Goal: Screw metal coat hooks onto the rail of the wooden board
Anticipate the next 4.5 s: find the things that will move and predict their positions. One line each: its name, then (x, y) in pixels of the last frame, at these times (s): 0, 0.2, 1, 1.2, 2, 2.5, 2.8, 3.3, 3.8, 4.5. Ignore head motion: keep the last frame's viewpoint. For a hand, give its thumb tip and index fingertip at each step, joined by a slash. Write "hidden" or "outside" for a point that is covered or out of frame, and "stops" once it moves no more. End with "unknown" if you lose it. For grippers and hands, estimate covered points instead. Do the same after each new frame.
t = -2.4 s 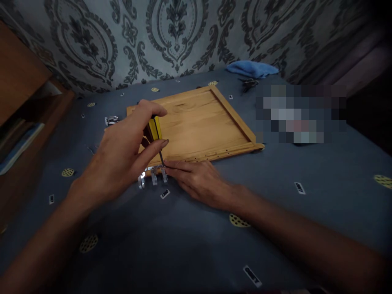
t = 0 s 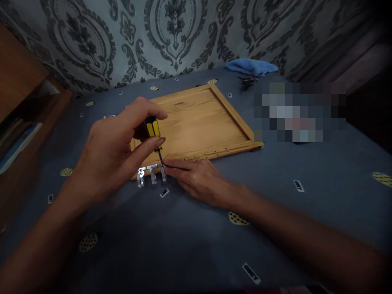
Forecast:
left hand: (160, 140)/(165, 121) (160, 140)/(167, 122) (166, 141)/(171, 125) (167, 140)/(171, 126) (173, 99)/(176, 131) (182, 98)/(178, 127) (177, 101)/(178, 120) (183, 108)/(185, 125) (183, 111)/(185, 126) (180, 122)/(176, 127)
right hand: (176, 175)/(162, 171) (175, 175)/(161, 170) (175, 174)/(161, 170) (175, 175)/(160, 169) (176, 175)/(161, 172) (176, 175)/(160, 171) (176, 175)/(161, 171) (171, 182)/(163, 182) (164, 183)/(163, 184) (165, 182)/(164, 183)

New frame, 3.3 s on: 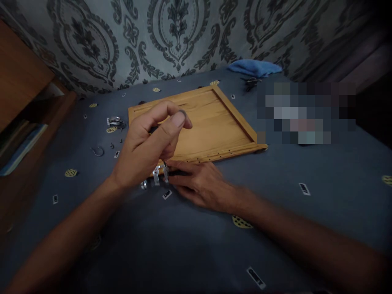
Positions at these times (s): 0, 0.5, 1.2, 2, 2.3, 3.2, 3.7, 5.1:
left hand: (187, 111)/(189, 129) (187, 115)/(190, 129) (184, 125)/(180, 130) (183, 134)/(179, 136) (180, 136)/(174, 133) (177, 130)/(183, 122) (185, 101)/(184, 128) (174, 101)/(176, 128)

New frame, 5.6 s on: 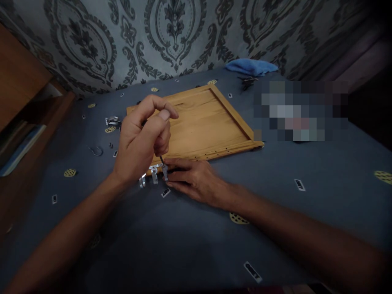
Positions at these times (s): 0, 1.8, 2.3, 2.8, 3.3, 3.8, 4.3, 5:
yellow and black screwdriver: (156, 142) hidden hidden (148, 143) (149, 143) (158, 141) (157, 140) (152, 138)

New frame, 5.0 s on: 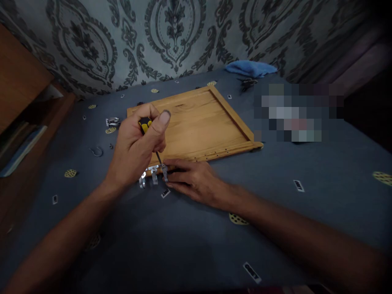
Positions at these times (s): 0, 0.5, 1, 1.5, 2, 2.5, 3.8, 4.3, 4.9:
yellow and black screwdriver: (151, 140) (155, 141) (155, 140) (155, 141) (154, 141) (150, 138) (137, 136) stops
left hand: (178, 112)/(158, 131) (183, 118)/(162, 136) (182, 119)/(164, 137) (179, 120)/(163, 137) (180, 119)/(163, 137) (174, 113)/(158, 132) (120, 110)/(121, 109) (93, 123)/(91, 120) (112, 134)/(107, 127)
right hand: (168, 183)/(164, 183) (167, 183)/(165, 184) (167, 183)/(165, 182) (172, 176)/(167, 180) (181, 165)/(168, 158) (183, 167)/(168, 156) (179, 177)/(163, 158) (175, 176)/(163, 157) (175, 176)/(162, 158)

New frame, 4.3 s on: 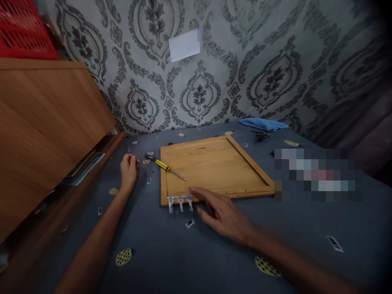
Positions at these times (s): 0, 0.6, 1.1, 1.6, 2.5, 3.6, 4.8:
left hand: (139, 155)/(136, 152) (148, 164)/(145, 158) (135, 159)/(132, 155) (149, 167)/(147, 162) (146, 170)/(144, 163) (145, 169)/(144, 164) (191, 196)/(188, 201)
right hand: (200, 208)/(189, 189) (200, 208)/(188, 190) (200, 208)/(188, 190) (200, 208)/(188, 191) (197, 211)/(187, 189) (190, 218)/(188, 188) (196, 215)/(191, 182)

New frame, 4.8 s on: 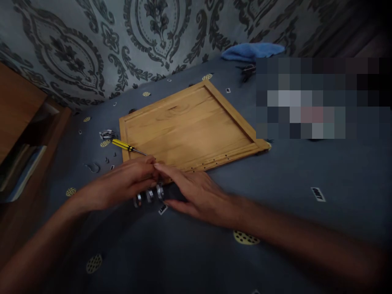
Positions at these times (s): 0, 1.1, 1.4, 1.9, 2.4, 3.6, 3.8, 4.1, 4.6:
left hand: (157, 181)/(156, 186) (158, 178)/(159, 181) (159, 179)/(161, 181) (160, 180)/(163, 181) (159, 177)/(162, 180) (140, 186)/(161, 182) (140, 186)/(157, 180) (109, 152)/(102, 145) (122, 136)/(122, 139)
right hand: (166, 201)/(153, 165) (167, 200)/(155, 166) (168, 199)/(155, 167) (167, 200)/(155, 167) (167, 201)/(153, 166) (171, 193)/(156, 158) stops

